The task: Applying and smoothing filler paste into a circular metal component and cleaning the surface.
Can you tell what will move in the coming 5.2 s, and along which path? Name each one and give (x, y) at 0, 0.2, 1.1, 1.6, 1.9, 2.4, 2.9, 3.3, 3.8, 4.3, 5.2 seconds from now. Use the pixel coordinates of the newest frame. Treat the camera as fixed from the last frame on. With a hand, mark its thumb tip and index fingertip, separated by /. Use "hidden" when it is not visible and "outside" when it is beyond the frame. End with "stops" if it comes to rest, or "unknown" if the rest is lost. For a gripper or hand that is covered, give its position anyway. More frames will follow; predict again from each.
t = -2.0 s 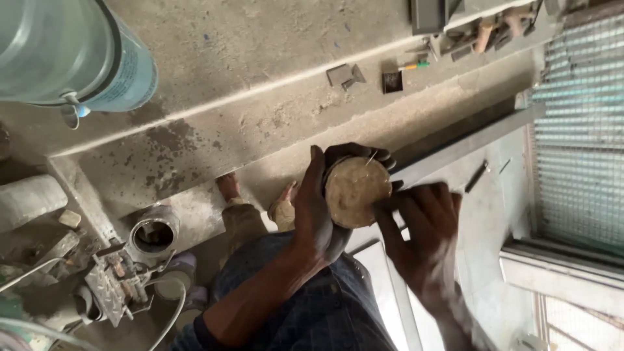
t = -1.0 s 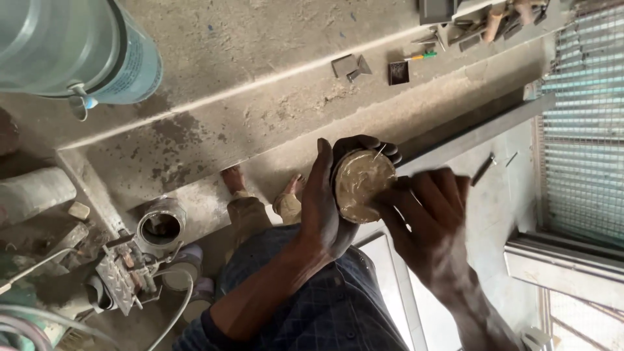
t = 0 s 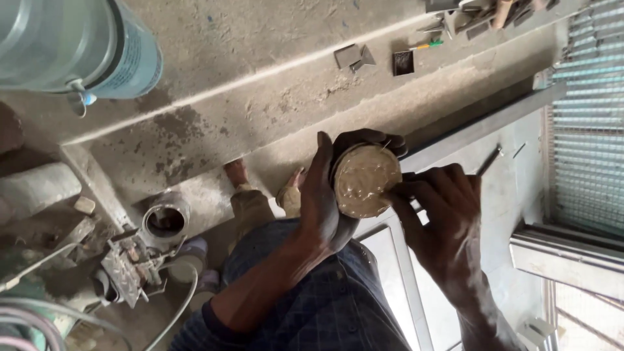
round tin of beige filler paste: (368, 181) (366, 183) (365, 186) (359, 186) (361, 189) (359, 188) (363, 195) (363, 198) (360, 197) (366, 201) (366, 201)
thin metal stirring rod: (383, 196) (388, 195) (392, 175) (391, 183) (392, 185) (386, 197) (394, 193) (390, 186) (388, 207) (392, 183) (395, 214)
left hand: (314, 138)/(374, 144) (315, 140)/(374, 143) (320, 142)/(376, 147) (315, 142)/(368, 147) (317, 145)/(375, 149) (320, 144)/(369, 153) (323, 146)/(371, 157) (323, 152)/(377, 164) (320, 144)/(372, 159) (329, 149)/(384, 168) (328, 144)/(389, 165)
right hand: (396, 193)/(409, 194) (402, 190)/(416, 190) (411, 177)/(409, 173) (404, 188)/(405, 186) (404, 189)/(402, 186) (401, 206)/(401, 202) (398, 212)/(402, 197) (402, 201)/(407, 199) (392, 226)/(394, 220) (401, 199)/(407, 195) (395, 225)/(400, 225)

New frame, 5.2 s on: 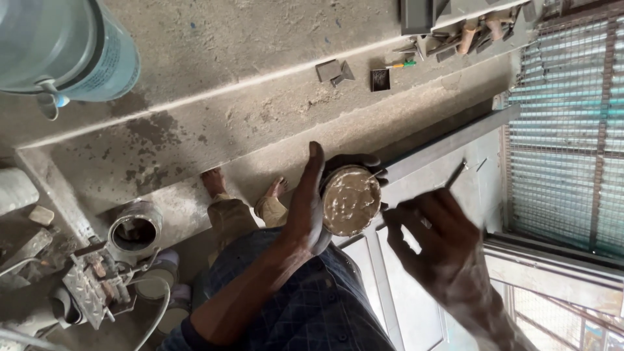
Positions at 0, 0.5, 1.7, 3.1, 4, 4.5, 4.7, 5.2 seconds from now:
thin metal stirring rod: (379, 212) (369, 208) (378, 183) (371, 197) (372, 187) (378, 180) (382, 221) (385, 201)
left hand: (311, 146)/(371, 164) (297, 146)/(360, 154) (308, 153)/(362, 158) (291, 163)/(353, 162) (293, 168)/(334, 151) (296, 151)/(365, 170) (292, 151)/(364, 169) (295, 151)/(353, 164)
right hand: (381, 223)/(385, 222) (378, 212)/(387, 214) (387, 183)/(392, 169) (370, 204)/(385, 211) (378, 185)/(392, 190) (382, 181)/(384, 177) (391, 216)/(398, 213) (391, 194)/(404, 196)

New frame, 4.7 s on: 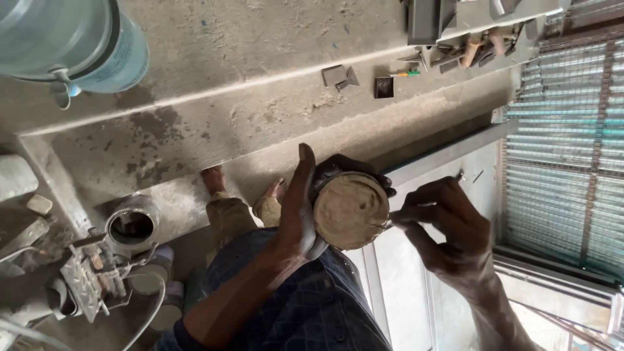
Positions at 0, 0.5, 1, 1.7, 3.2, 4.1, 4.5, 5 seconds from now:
round tin of beige filler paste: (351, 210) (358, 208) (358, 210) (356, 209) (354, 202) (352, 196) (340, 197) (343, 194)
thin metal stirring rod: (384, 224) (388, 204) (391, 197) (388, 208) (382, 200) (342, 219) (352, 182) (357, 189)
left hand: (298, 152)/(369, 172) (300, 152)/(357, 166) (312, 148)/(375, 174) (310, 145)/(377, 175) (304, 150)/(366, 165) (307, 154)/(365, 167) (295, 159)/(351, 168) (293, 159)/(346, 161)
right hand: (393, 220)/(400, 216) (394, 197)/(406, 199) (400, 203)/(410, 198) (407, 223)/(406, 218) (378, 211)/(385, 209) (352, 227)/(358, 220) (353, 194)/(362, 194) (346, 212)/(353, 206)

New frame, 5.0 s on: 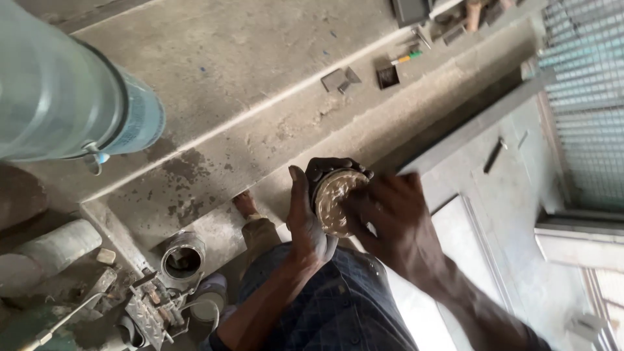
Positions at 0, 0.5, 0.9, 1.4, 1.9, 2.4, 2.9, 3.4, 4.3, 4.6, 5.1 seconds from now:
round tin of beige filler paste: (340, 200) (341, 203) (338, 206) (338, 202) (342, 202) (342, 200) (340, 198) (339, 193) (332, 189) (335, 189) (341, 193)
thin metal stirring rod: (352, 193) (358, 199) (351, 216) (363, 206) (367, 190) (358, 204) (354, 207) (343, 195) (347, 183) (364, 182) (356, 176)
left hand: (290, 174)/(339, 169) (292, 174)/(335, 169) (282, 171)/(335, 163) (284, 170)/(335, 166) (289, 171)/(342, 166) (292, 170)/(340, 168) (289, 166)/(338, 163) (293, 166)/(341, 160) (285, 165)/(337, 164) (283, 164)/(327, 160) (293, 164)/(343, 161)
right hand: (343, 217)/(348, 211) (355, 211)/(362, 207) (356, 222)/(360, 213) (375, 211)/(373, 194) (387, 194)/(385, 184) (373, 205)/(366, 197) (358, 218)/(355, 211) (362, 199)/(361, 190) (356, 204)/(355, 195) (362, 192)/(367, 188) (369, 184)/(369, 177)

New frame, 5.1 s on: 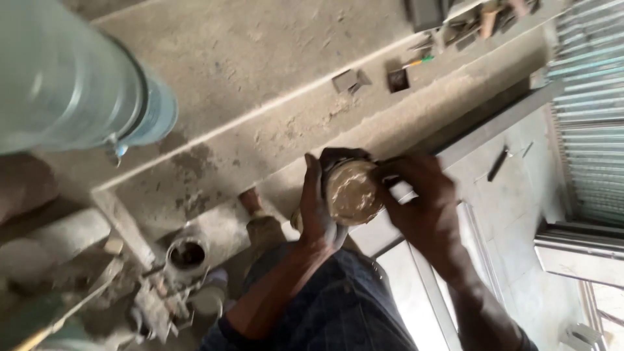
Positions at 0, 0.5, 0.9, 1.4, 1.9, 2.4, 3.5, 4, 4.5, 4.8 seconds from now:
round tin of beige filler paste: (353, 191) (350, 188) (352, 187) (331, 188) (168, 196) (154, 151) (224, 167) (287, 155) (303, 173) (308, 162)
thin metal stirring rod: (369, 175) (379, 195) (378, 174) (361, 191) (148, 207) (89, 208) (250, 177) (305, 150) (308, 190) (328, 153)
left hand: (306, 160)/(356, 159) (297, 158)/(346, 154) (303, 156)/(354, 158) (274, 156)/(330, 156) (128, 200)/(160, 174) (122, 164)/(140, 152) (178, 156)/(214, 142) (236, 140)/(284, 127) (256, 145)/(303, 136) (261, 144)/(306, 136)
right hand: (382, 182)/(383, 175) (382, 192)/(389, 187) (383, 196)/(387, 191) (365, 188)/(367, 181) (158, 207)/(153, 202) (105, 199)/(92, 196) (266, 178)/(262, 172) (321, 166)/(318, 158) (324, 181)/(323, 176) (331, 169)/(336, 165)

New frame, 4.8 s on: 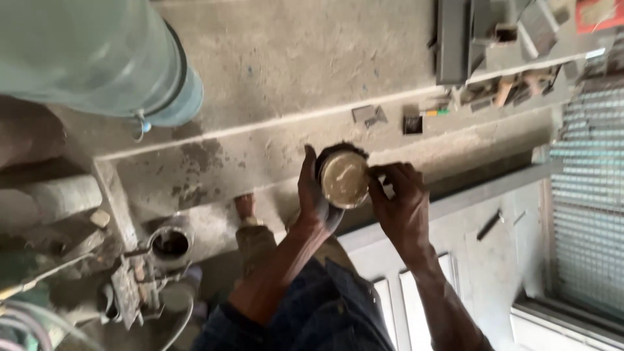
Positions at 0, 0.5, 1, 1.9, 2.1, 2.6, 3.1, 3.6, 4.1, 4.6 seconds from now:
round tin of beige filler paste: (344, 178) (344, 179) (343, 183) (349, 179) (351, 183) (355, 183) (356, 186) (358, 185) (360, 187) (357, 192)
thin metal stirring rod: (365, 173) (354, 195) (367, 195) (361, 182) (357, 208) (355, 196) (356, 194) (382, 183) (374, 192) (382, 197)
left hand: (304, 155)/(345, 155) (302, 151)/(344, 151) (302, 150)/(346, 151) (311, 149)/(357, 155) (312, 151)/(355, 153) (315, 148)/(357, 162) (318, 152)/(361, 160) stops
right hand: (365, 188)/(370, 184) (363, 195)/(365, 191) (365, 189)/(368, 186) (368, 197)/(369, 192) (370, 207)/(371, 203) (361, 195)/(365, 196) (360, 195)/(362, 191) (379, 184)/(386, 186) (361, 201)/(370, 202) (375, 202)/(381, 199)

